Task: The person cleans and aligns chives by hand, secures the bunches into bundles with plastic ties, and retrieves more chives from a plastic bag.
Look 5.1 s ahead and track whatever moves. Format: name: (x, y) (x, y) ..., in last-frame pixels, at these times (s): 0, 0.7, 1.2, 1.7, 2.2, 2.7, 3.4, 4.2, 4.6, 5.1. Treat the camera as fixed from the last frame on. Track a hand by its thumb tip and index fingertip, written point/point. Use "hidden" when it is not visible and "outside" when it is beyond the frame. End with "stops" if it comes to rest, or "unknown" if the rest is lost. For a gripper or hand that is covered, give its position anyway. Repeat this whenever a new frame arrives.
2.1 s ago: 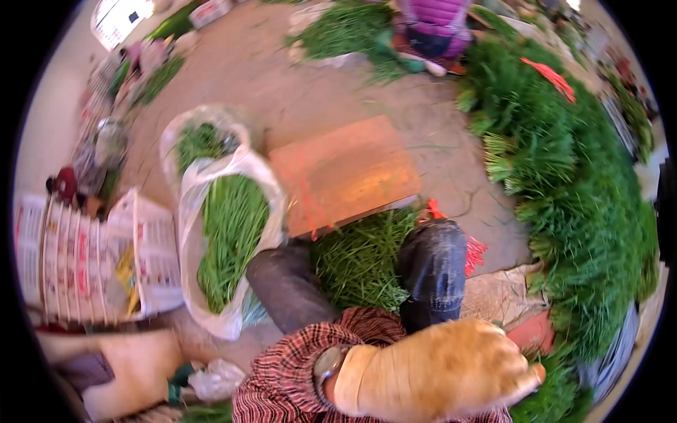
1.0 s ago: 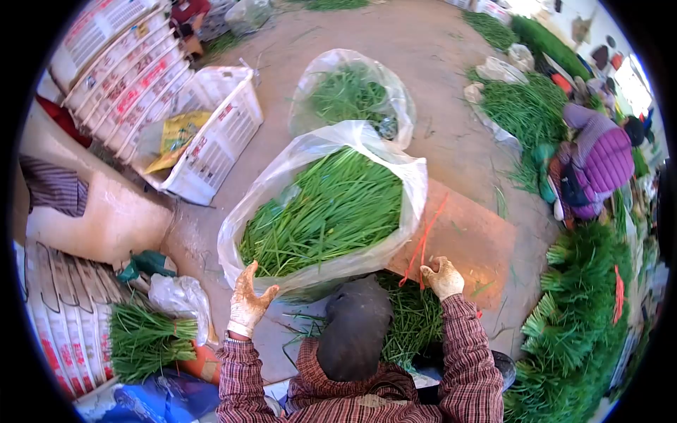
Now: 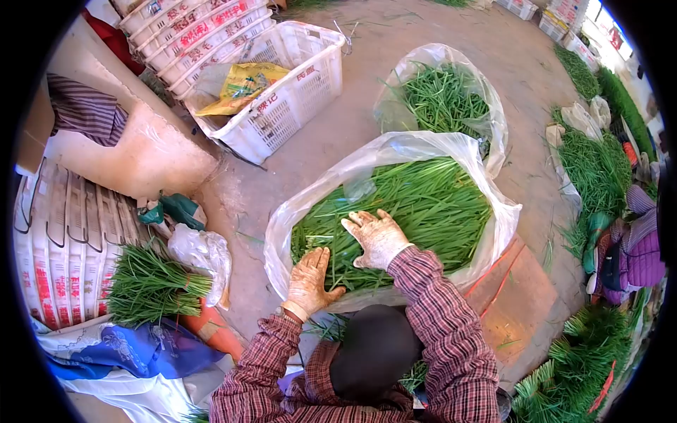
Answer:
bunch of green chives: (365, 249) (359, 244) (357, 253) (359, 259) (355, 260) (343, 268) (345, 243) (421, 237) (445, 244) (468, 247)
left hand: (342, 289)/(325, 249) (301, 284)/(278, 265) (290, 231)/(296, 227) (334, 236)/(332, 220) (325, 253)/(330, 234) (323, 268)/(326, 246) (334, 267)/(317, 209) (374, 242)/(407, 186) (457, 273)/(460, 229) (435, 293)/(429, 226)
right hand: (361, 261)/(352, 222) (362, 256)/(367, 229) (373, 270)/(365, 240) (377, 275)/(364, 249) (373, 273)/(370, 236) (346, 288)/(329, 239) (355, 256)/(357, 206) (406, 261)/(451, 188) (422, 285)/(481, 189) (469, 243)/(487, 216)

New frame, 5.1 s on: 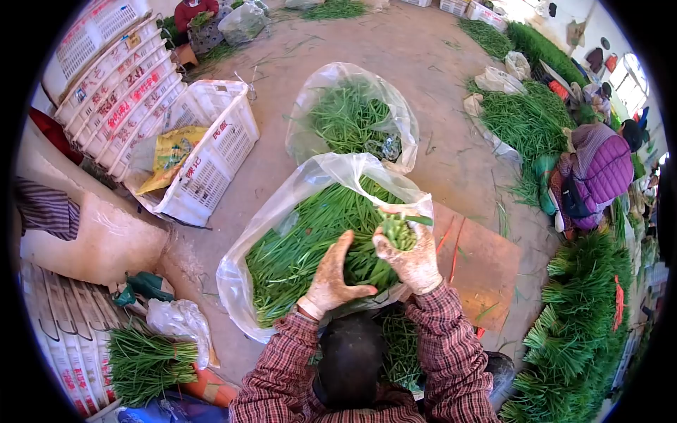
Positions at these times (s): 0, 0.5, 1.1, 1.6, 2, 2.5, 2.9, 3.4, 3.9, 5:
bunch of green chives: (383, 243) (518, 272) (569, 384) (481, 368) (453, 365) (443, 358) (450, 361) (493, 361) (480, 373) (476, 350)
left hand: (374, 292)/(347, 236) (341, 279)/(316, 252) outside/(565, 319) (483, 372)/(479, 351) (458, 356)/(446, 351) (451, 341)/(431, 332) (452, 367)/(448, 350) (492, 379)/(498, 347) (485, 370)/(488, 350) (476, 370)/(470, 362)
right hand: (375, 241)/(385, 211) (581, 270)/(599, 205) (588, 390)/(620, 325) (499, 355)/(516, 332) (467, 346)/(467, 336) (456, 333)/(457, 326) (458, 351)/(463, 338) (498, 362)/(506, 336) (468, 405)/(493, 361) (458, 369)/(469, 362)

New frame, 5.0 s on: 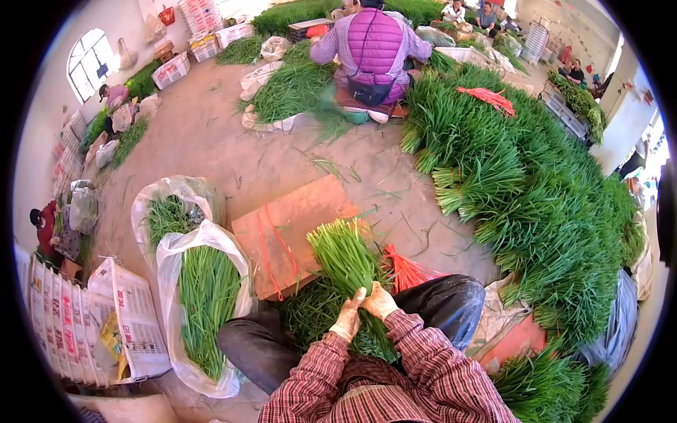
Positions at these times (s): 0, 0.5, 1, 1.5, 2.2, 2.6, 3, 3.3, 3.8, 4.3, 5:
bunch of green chives: (351, 273) (344, 282) (335, 275) (351, 260) (354, 283) (356, 298) (352, 312) (349, 318) (329, 329) (314, 344) (273, 348)
handful of stray chive leaves: hidden hidden hidden hidden (426, 210) (408, 211) (438, 162) (511, 145) (366, 276) (355, 287) hidden
left hand: (359, 287)/(363, 284) (362, 303)/(369, 300) (348, 303)/(352, 303) (360, 316)/(355, 303) (353, 354)/(352, 335) (354, 367)/(353, 341) (343, 381)/(340, 353) (339, 386)/(336, 381) (307, 378)/(310, 366) (272, 381)/(265, 374) (221, 364)/(232, 338)
right hand: (355, 298)/(370, 284) (355, 328)/(367, 302) (366, 329)/(363, 318) (353, 303)/(338, 299) (386, 232)/(397, 195) (398, 216)/(399, 197) (437, 176)/(441, 175) (495, 149)/(488, 153) (371, 289)/(375, 269) (368, 304)/(362, 277) (321, 317)/(309, 299)

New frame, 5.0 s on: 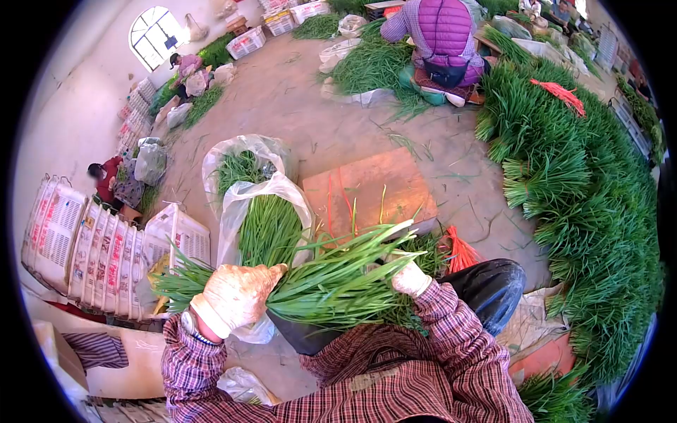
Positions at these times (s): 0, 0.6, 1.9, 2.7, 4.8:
bunch of green chives: (317, 286) (313, 283) (306, 276) (318, 286) hidden
left hand: (263, 291)/(281, 268) (253, 285)/(275, 261) (240, 283)/(272, 246) (244, 285)/(281, 252) unknown
right hand: (371, 272)/(363, 252) (420, 265)/(424, 258) (393, 242)/(397, 222) (354, 265)/(355, 257) unknown

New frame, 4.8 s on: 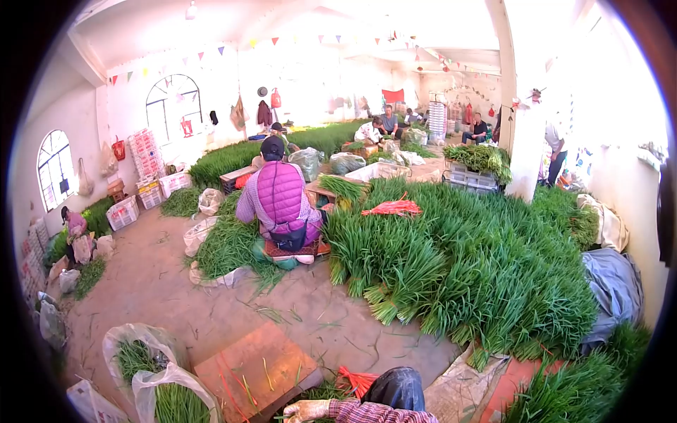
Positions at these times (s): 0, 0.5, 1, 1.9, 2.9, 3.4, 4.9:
bunch of green chives: hidden hidden (260, 420) (264, 420) outside outside outside

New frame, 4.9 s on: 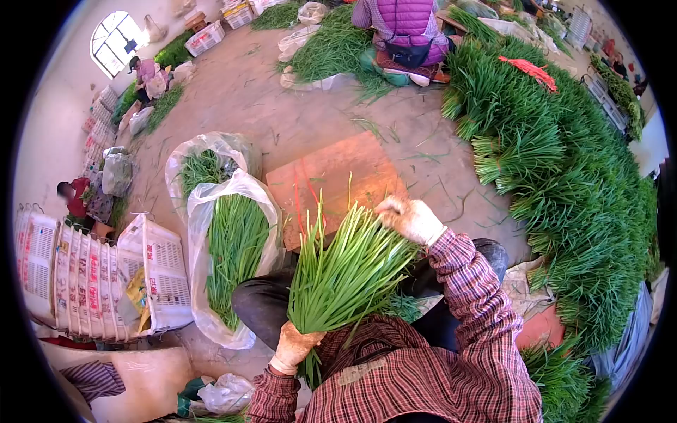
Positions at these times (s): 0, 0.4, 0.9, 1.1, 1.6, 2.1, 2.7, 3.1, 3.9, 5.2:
left hand: (323, 329)/(321, 321) (323, 336)/(322, 325) (321, 343)/(322, 331) (323, 336)/(321, 323) (327, 330)/(326, 325) (331, 333)/(327, 326) (334, 332)/(333, 319) (329, 333)/(330, 321) (332, 351)/(332, 329) (329, 346)/(322, 321)
right hand: (381, 218)/(381, 205) (377, 239)/(370, 226) (394, 192)/(393, 193) (403, 190)/(402, 194) (368, 233)/(375, 225) (363, 243)/(361, 225) (389, 199)/(386, 199) (430, 200)/(421, 197) (361, 271)/(349, 236) (368, 236)/(361, 238)

